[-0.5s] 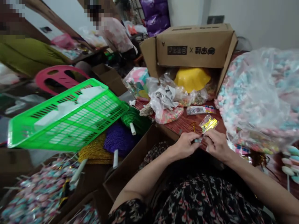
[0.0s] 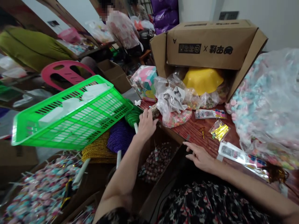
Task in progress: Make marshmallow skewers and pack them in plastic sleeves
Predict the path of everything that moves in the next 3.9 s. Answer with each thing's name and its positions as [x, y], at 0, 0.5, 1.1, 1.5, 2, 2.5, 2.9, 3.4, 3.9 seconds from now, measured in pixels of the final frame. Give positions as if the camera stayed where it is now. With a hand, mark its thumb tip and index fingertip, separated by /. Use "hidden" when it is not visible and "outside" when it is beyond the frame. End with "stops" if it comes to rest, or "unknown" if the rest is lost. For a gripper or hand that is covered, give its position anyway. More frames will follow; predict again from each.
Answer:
beige rag: [153, 111] [139, 106] [190, 128] [189, 133] [198, 129] [193, 129] [181, 133] [169, 118] [157, 104]
light grey cloth: [172, 100] [172, 100] [172, 100] [172, 100] [172, 100] [172, 100] [172, 100] [170, 97] [190, 120]
left hand: [162, 120]/[156, 113] [148, 110]/[146, 109] [194, 127]/[192, 119] [194, 130]/[191, 124] unknown
right hand: [188, 157]/[182, 144] [203, 136]/[198, 120] [198, 150]/[197, 133] [196, 147]/[189, 136] [200, 132]/[196, 120] [198, 147]/[200, 128] [190, 139]/[182, 131] [178, 101]/[173, 97] [189, 124]/[187, 120]

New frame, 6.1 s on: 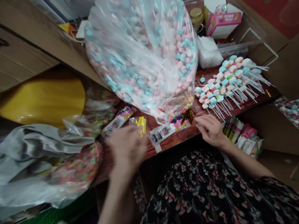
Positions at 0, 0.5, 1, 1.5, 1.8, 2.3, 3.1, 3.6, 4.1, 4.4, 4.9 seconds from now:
pastel marshmallow skewer: hidden hidden hidden [193, 117] [189, 124] [190, 119] [186, 123] [188, 120] [187, 125] [186, 125] [182, 127]
printed clear plastic sleeve: [169, 129] [169, 129] [174, 123] [173, 125] [172, 127] [173, 127] [171, 128] stops
left hand: [160, 134]/[158, 129] [171, 134]/[175, 130] [170, 130]/[172, 130] [167, 131]/[167, 133] [166, 133]/[165, 135] [168, 135]/[166, 132] stops
right hand: [197, 127]/[192, 122] [218, 108]/[215, 105] [215, 107]/[216, 109] [209, 118]/[206, 117] [205, 122]/[201, 122] [207, 119]/[203, 119] [201, 120]/[198, 121] [203, 119]/[200, 120] [203, 122]/[199, 122] [201, 122]/[198, 122] [198, 122]/[196, 124]

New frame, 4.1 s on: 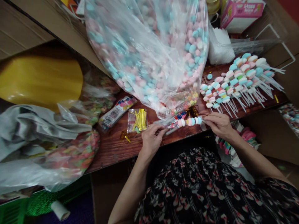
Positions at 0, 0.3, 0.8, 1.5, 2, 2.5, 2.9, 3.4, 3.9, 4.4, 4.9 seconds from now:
pastel marshmallow skewer: [189, 122] [188, 122] [184, 124] [176, 126] [179, 127] [175, 127] [175, 127] [175, 132] [175, 129] [175, 136] [171, 135]
printed clear plastic sleeve: [171, 125] [171, 125] [170, 125] [167, 126] [174, 129] [172, 128] [173, 127] [173, 132] [173, 130] [174, 138] [170, 136]
left hand: [167, 129]/[165, 129] [167, 129]/[165, 128] [167, 130]/[167, 129] [165, 129]/[167, 122] [178, 135]/[178, 126] [173, 130]/[172, 127] [172, 129]/[171, 127] [185, 142]/[178, 135] [179, 136]/[176, 132] [186, 153]/[183, 141] [176, 150]/[175, 140]
right hand: [206, 121]/[202, 121] [204, 121]/[200, 121] [201, 120]/[198, 122] [196, 125]/[188, 123] [195, 124]/[191, 122] [191, 127]/[189, 127] [190, 127]/[185, 127] [186, 133]/[186, 131] [188, 123]/[185, 123] [183, 135]/[184, 132] [180, 130]/[180, 129]

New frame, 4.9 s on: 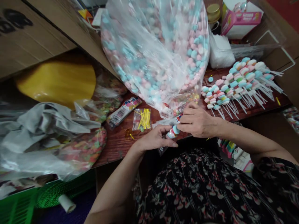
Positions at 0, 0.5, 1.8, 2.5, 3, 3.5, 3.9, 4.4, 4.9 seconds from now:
pastel marshmallow skewer: [172, 133] [175, 137] [178, 133] [173, 131] [170, 137] [169, 139] [171, 136] [168, 134] [178, 135]
printed clear plastic sleeve: [171, 134] [174, 139] [177, 133] [172, 133] [169, 136] [169, 138] [171, 136] [169, 131] [178, 135]
left hand: [177, 147]/[176, 138] [181, 154]/[172, 146] [183, 138]/[184, 131] [178, 138]/[174, 134] [169, 135]/[171, 134] [171, 133]/[167, 136] [177, 137]/[176, 132] [169, 127]/[170, 121] [177, 132]/[180, 126]
right hand: [181, 128]/[181, 128] [181, 128]/[185, 130] [185, 131]/[185, 132] [187, 125]/[187, 125] [185, 136]/[187, 137] [185, 146]/[186, 148] [180, 134]/[179, 135] [177, 123]/[174, 113] [185, 120]/[185, 122]

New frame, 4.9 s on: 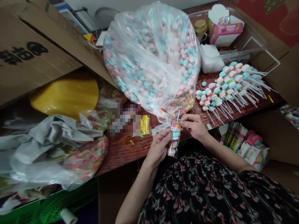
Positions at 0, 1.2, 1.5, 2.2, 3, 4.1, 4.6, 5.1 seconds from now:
pastel marshmallow skewer: [175, 137] [176, 137] [173, 136] [169, 151] [164, 138] [176, 135] [167, 135] [170, 139]
printed clear plastic sleeve: [175, 137] [176, 137] [173, 136] [169, 151] [164, 138] [176, 135] [167, 135] [170, 139]
gold twist tie: hidden hidden hidden hidden [176, 129] hidden [169, 125] [173, 129]
left hand: [173, 134]/[177, 129] [179, 133]/[179, 137] [179, 131]/[178, 135] [178, 141]/[177, 145] [169, 131]/[170, 130] [175, 136]/[178, 137] [170, 128]/[171, 126] [174, 132]/[175, 132]
right hand: [180, 122]/[181, 124] [207, 117]/[206, 119] [185, 132]/[180, 133] [183, 136]/[175, 138] [175, 129]/[167, 124] [179, 129]/[180, 130] [174, 129]/[167, 130] [176, 131]/[167, 133]

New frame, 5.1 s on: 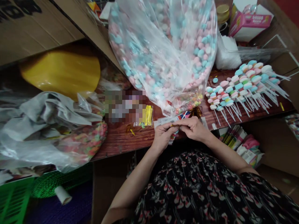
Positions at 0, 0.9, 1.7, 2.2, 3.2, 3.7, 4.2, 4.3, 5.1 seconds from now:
pastel marshmallow skewer: [173, 134] [175, 146] [182, 122] [172, 144] hidden hidden hidden hidden hidden
printed clear plastic sleeve: [173, 134] [175, 146] [182, 122] [172, 144] hidden hidden hidden hidden hidden
gold twist tie: [178, 124] [184, 134] [175, 129] [168, 126] hidden hidden hidden hidden hidden
pastel marshmallow skewer: hidden [219, 101] [219, 101] [219, 101] [219, 101] [219, 101] [214, 104] [202, 115] [197, 120]
printed clear plastic sleeve: [171, 121] [171, 121] [171, 121] [171, 121] [171, 121] [179, 117] [179, 118] [178, 118] [176, 121]
left hand: [179, 128]/[179, 127] [185, 141]/[184, 142] [184, 140]/[183, 137] [173, 138]/[169, 115] [170, 123]/[174, 119] [172, 121]/[174, 119] [172, 125]/[173, 121] [171, 123]/[173, 121] [172, 121]/[172, 122]
right hand: [181, 126]/[171, 127] [189, 138]/[188, 141] [186, 124]/[186, 125] [170, 132]/[172, 130] [226, 106]/[225, 107] [234, 110]/[233, 109] [229, 117]/[228, 116] [221, 121]/[219, 121] [217, 125]/[216, 126]

